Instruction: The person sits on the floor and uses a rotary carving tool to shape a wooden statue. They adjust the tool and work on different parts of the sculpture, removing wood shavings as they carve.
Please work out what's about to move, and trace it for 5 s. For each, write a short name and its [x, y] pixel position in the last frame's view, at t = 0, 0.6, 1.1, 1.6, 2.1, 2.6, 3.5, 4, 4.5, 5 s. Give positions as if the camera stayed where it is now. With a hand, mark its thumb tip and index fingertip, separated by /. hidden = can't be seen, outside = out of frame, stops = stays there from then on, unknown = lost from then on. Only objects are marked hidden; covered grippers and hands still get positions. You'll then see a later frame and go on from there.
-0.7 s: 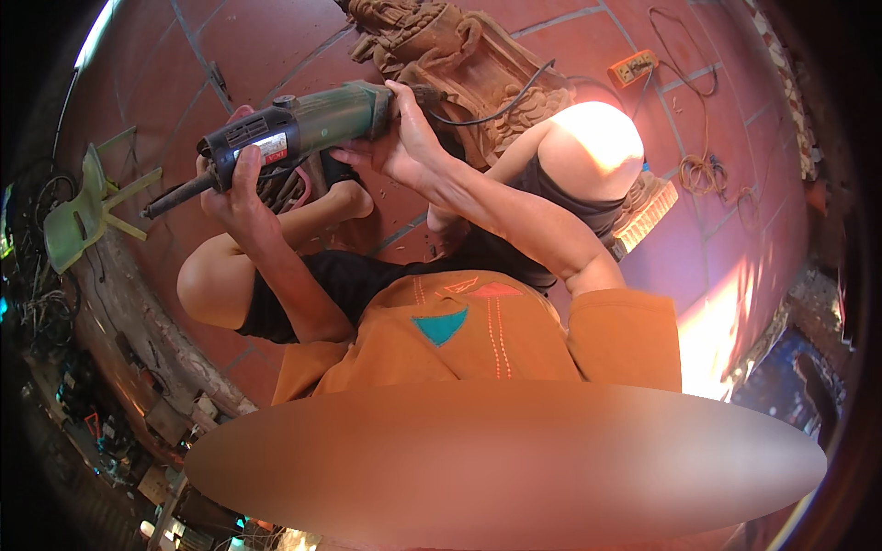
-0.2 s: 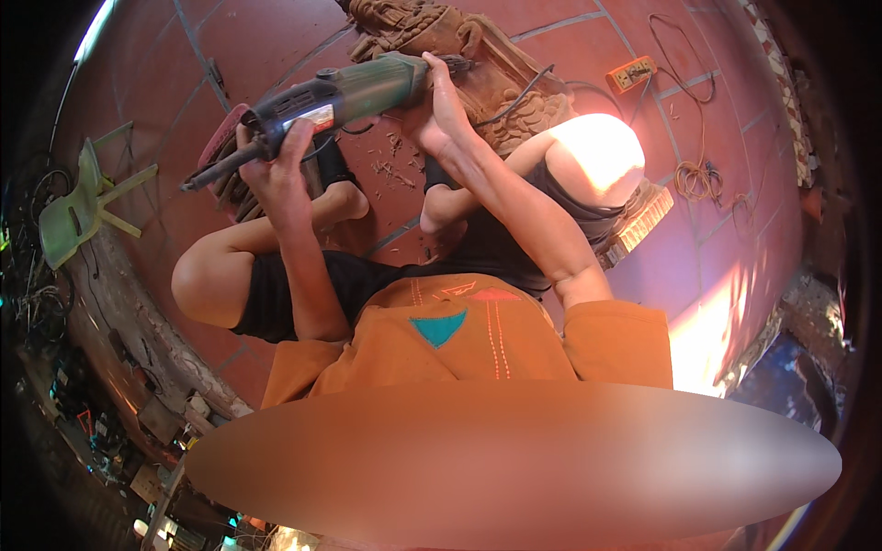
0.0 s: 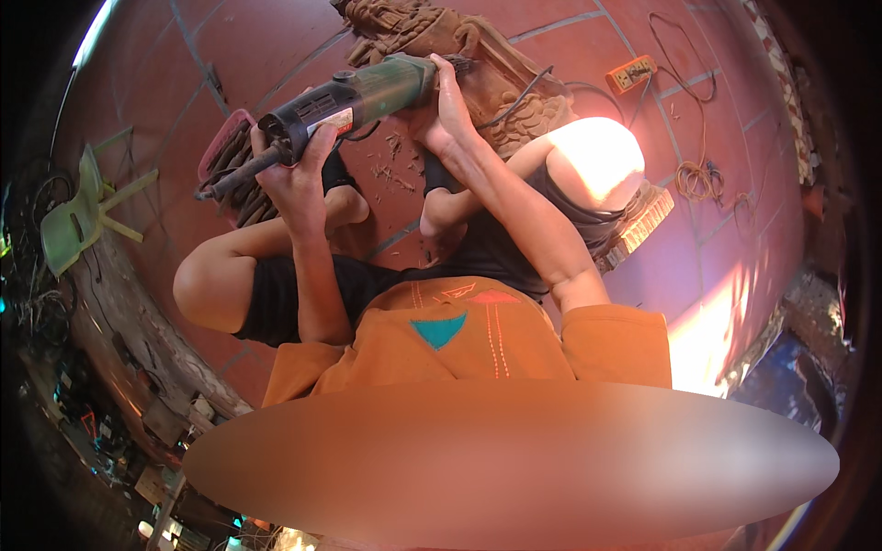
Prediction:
green and black rotary carving tool: [353, 101] [356, 97] [354, 100] [358, 103] [367, 104] [370, 104] [351, 100] [360, 103] [344, 99] [344, 101]
left hand: [326, 125]/[285, 99] [332, 123]/[287, 99] [327, 122]/[286, 99] [318, 122]/[285, 102] [327, 116]/[308, 109] [330, 112]/[315, 106] [314, 124]/[287, 109] [321, 116]/[304, 111] [305, 120]/[285, 115] [310, 127]/[280, 109]
right hand: [434, 56]/[393, 59] [437, 50]/[396, 56] [435, 55]/[396, 61] [442, 65]/[404, 68] [452, 67]/[414, 72] [456, 70]/[418, 76] [430, 58]/[393, 63] [444, 66]/[410, 71] [421, 56]/[387, 62] [422, 56]/[385, 62]

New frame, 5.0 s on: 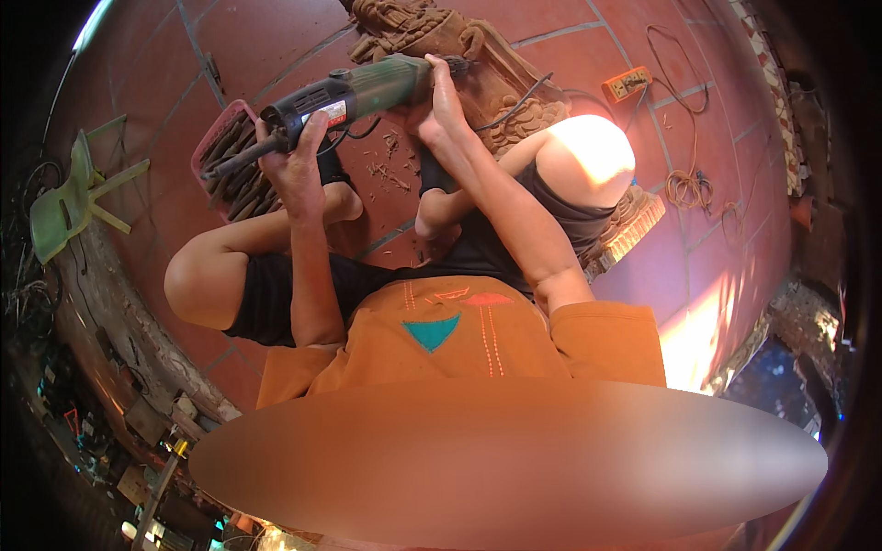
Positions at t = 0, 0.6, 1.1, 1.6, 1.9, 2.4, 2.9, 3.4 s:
green and black rotary carving tool: [351, 94] [363, 98] [353, 95] [322, 115] [325, 117] [336, 108] [365, 102] [377, 106]
left hand: [317, 117]/[287, 97] [324, 111]/[305, 105] [315, 117]/[282, 95] [268, 128]/[253, 109] [278, 123]/[257, 112] [304, 129]/[272, 110] [358, 155]/[299, 99] [369, 165]/[304, 105]
right hand: [430, 55]/[393, 59] [447, 65]/[410, 69] [432, 59]/[397, 60] [410, 75]/[372, 81] [414, 78]/[379, 86] [422, 77]/[384, 83] [442, 73]/[403, 75] [447, 71]/[402, 74]

